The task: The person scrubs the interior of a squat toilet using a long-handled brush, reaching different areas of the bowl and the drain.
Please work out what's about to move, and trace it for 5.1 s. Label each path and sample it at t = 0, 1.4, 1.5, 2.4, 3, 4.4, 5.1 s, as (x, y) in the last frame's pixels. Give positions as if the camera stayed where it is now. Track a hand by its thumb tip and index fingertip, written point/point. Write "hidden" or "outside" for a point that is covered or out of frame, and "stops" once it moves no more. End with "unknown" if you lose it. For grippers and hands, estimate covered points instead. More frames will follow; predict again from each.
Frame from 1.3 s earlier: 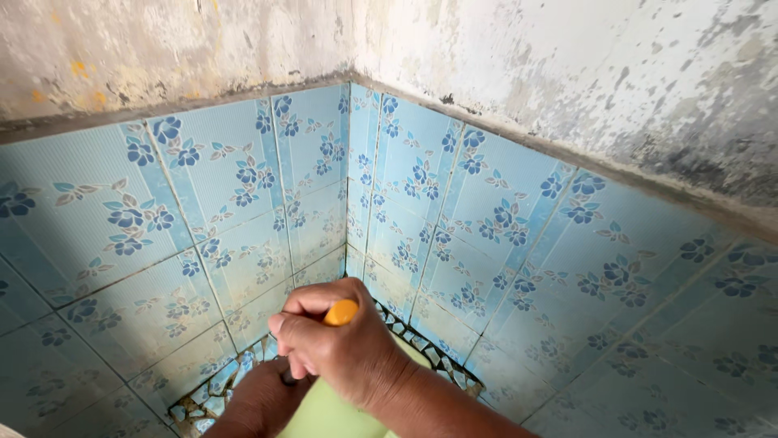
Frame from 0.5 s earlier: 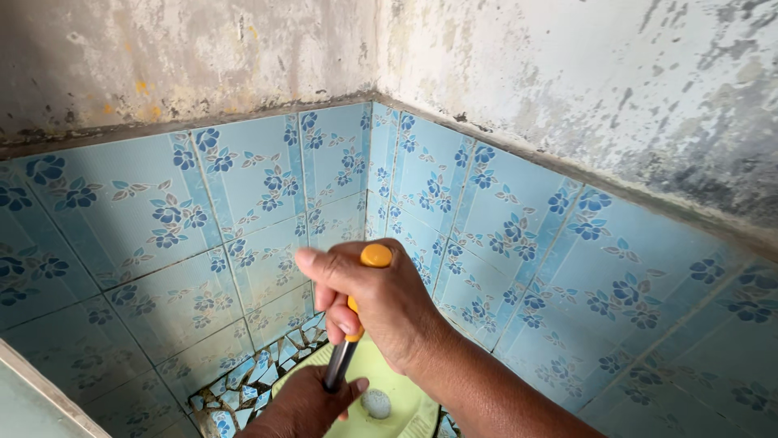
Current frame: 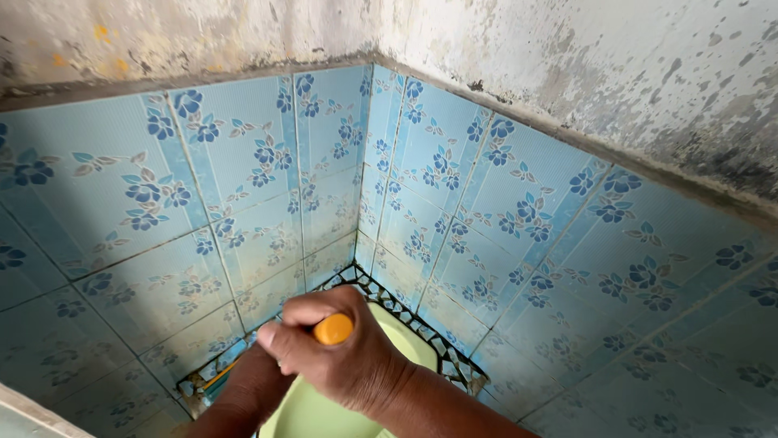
long-handled scrub brush with orange grip: (277, 360) (374, 361) (351, 356) (281, 362) (399, 381) (317, 363) (396, 331)
left hand: (305, 349)/(298, 345) (399, 367)/(377, 385) (384, 354)/(369, 364) (302, 363)/(298, 367) (410, 391)/(389, 402) (339, 365)/(327, 375) (414, 344)/(383, 371)
right hand: (265, 329)/(293, 359) (329, 256)/(398, 300) (302, 247)/(371, 304) (288, 321)/(314, 359) (408, 291)/(459, 317) (318, 295)/(352, 337) (402, 191)/(447, 266)

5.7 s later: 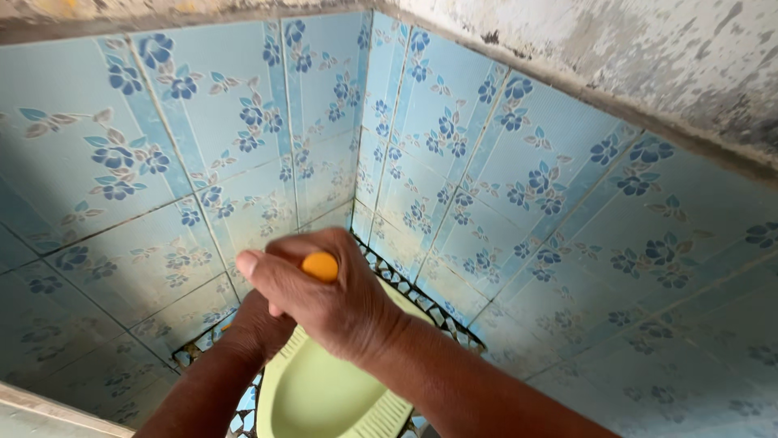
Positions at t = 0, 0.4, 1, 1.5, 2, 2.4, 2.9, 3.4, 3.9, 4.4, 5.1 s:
long-handled scrub brush with orange grip: (277, 309) (284, 319) (359, 358) (489, 318) (500, 326) (412, 301) (294, 317) (316, 376) (357, 375) (255, 344) (263, 368)
left hand: (316, 288)/(307, 303) (325, 301)/(328, 305) (371, 357)/(362, 365) (504, 311)/(498, 295) (510, 332)/(493, 344) (423, 330)/(395, 342) (312, 315)/(303, 320) (345, 378)/(342, 361) (370, 381)/(349, 401) (286, 337)/(269, 332) (294, 358)/(281, 362)
right hand: (239, 281)/(251, 293) (264, 288)/(288, 308) (379, 317)/(408, 351) (501, 237)/(542, 296) (498, 220)/(512, 262) (427, 168)/(454, 230) (295, 305)/(318, 338) (308, 343)/(342, 383) (357, 211)/(400, 333) (261, 277)/(261, 346) (259, 329)/(255, 376)

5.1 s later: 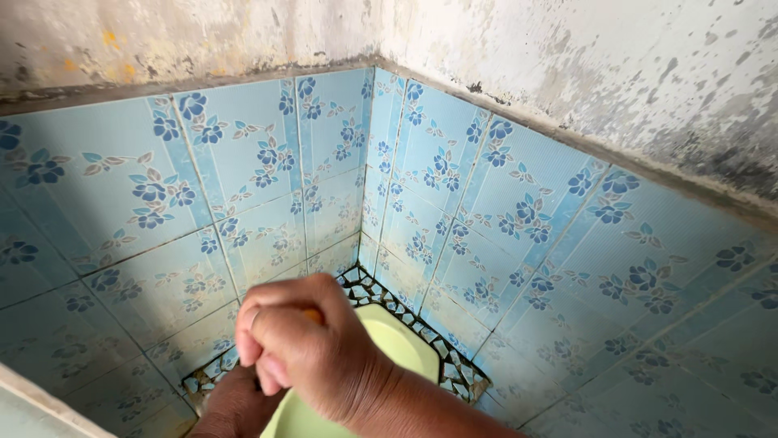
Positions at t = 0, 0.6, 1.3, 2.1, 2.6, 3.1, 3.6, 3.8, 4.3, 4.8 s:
long-handled scrub brush with orange grip: (265, 375) (326, 369) (271, 315) (321, 350) (356, 344) (275, 334) (289, 334) (310, 342) (372, 357) (324, 324)
left hand: (295, 374)/(283, 379) (351, 378)/(326, 415) (300, 315)/(290, 333) (335, 365)/(319, 379) (374, 369)/(348, 394) (301, 335)/(289, 336) (312, 346)/(301, 347) (325, 351)/(316, 356) (384, 380)/(367, 384) (346, 334)/(335, 348)
right hand: (261, 323)/(257, 363) (303, 215)/(309, 273) (261, 219)/(264, 258) (336, 256)/(342, 293) (326, 212)/(354, 230) (250, 261)/(261, 289) (285, 268)/(294, 298) (311, 273)/(318, 303) (369, 251)/(386, 283) (311, 218)/(332, 267)

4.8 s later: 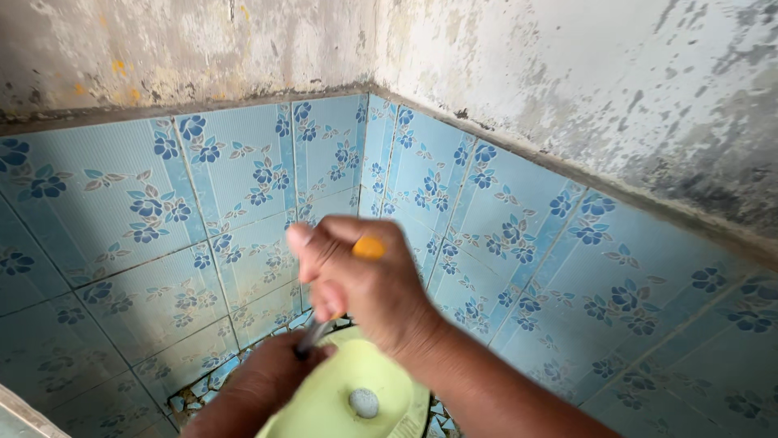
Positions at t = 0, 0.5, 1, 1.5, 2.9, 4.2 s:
long-handled scrub brush with orange grip: (309, 339) (265, 348) (303, 366) (376, 377) (293, 360) (255, 342)
left hand: (332, 350)/(321, 364) (287, 365)/(278, 365) (317, 380)/(303, 390) (394, 404)/(364, 425) (312, 368)/(301, 377) (286, 347)/(280, 348)
right hand: (297, 236)/(316, 283) (257, 282)/(270, 314) (297, 299)/(312, 333) (361, 260)/(389, 293) (278, 295)/(293, 330) (227, 291)/(247, 326)

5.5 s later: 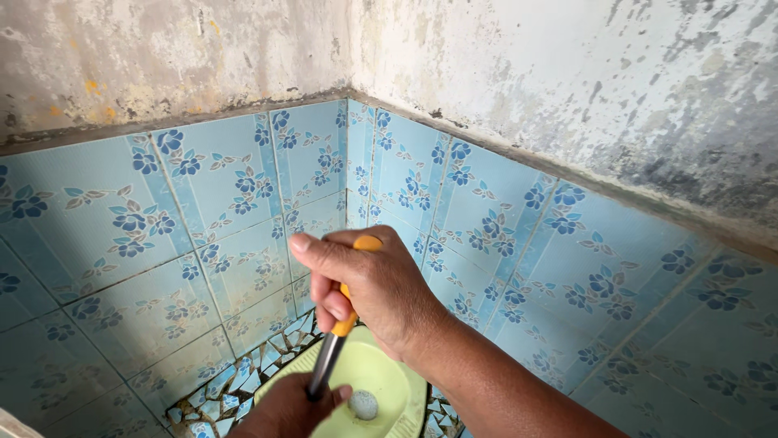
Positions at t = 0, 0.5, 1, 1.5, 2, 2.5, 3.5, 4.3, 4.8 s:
long-handled scrub brush with orange grip: (325, 369) (241, 363) (290, 368) (366, 374) (282, 346) (248, 371) (372, 344) (272, 389) (379, 395)
left hand: (348, 393)/(323, 410) (273, 361)/(263, 366) (312, 383)/(300, 394) (383, 403)/(365, 418) (304, 361)/(298, 362) (279, 379)/(269, 386) (397, 371)/(374, 392) (297, 398)/(290, 405) (406, 425)/outside
right hand: (298, 246)/(328, 301) (209, 310)/(235, 342) (269, 297)/(290, 326) (344, 264)/(378, 299) (258, 246)/(281, 302) (219, 296)/(245, 332) (332, 208)/(373, 264) (253, 317)/(278, 350) (349, 275)/(392, 304)

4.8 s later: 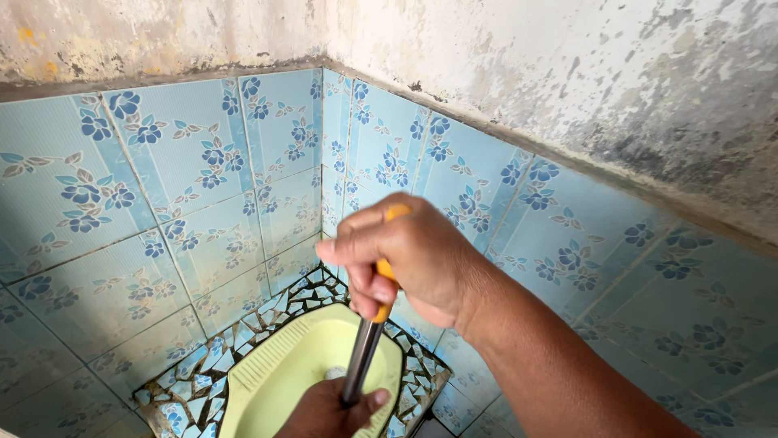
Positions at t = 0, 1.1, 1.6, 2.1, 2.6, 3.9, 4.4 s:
long-handled scrub brush with orange grip: (359, 367) (308, 326) (364, 348) (302, 307) (221, 367) (218, 326) (215, 341)
left hand: (385, 397)/(362, 416) (328, 335)/(323, 336) (386, 363)/(365, 389) (319, 316)/(309, 313) (248, 374)/(242, 380) (253, 333)/(244, 336) (258, 343)/(263, 329)
right hand: (326, 246)/(370, 274) (292, 246)/(307, 286) (337, 241)/(363, 277) (293, 201)/(327, 251) (202, 320)/(230, 349) (160, 256)/(164, 246) (197, 295)/(176, 305)

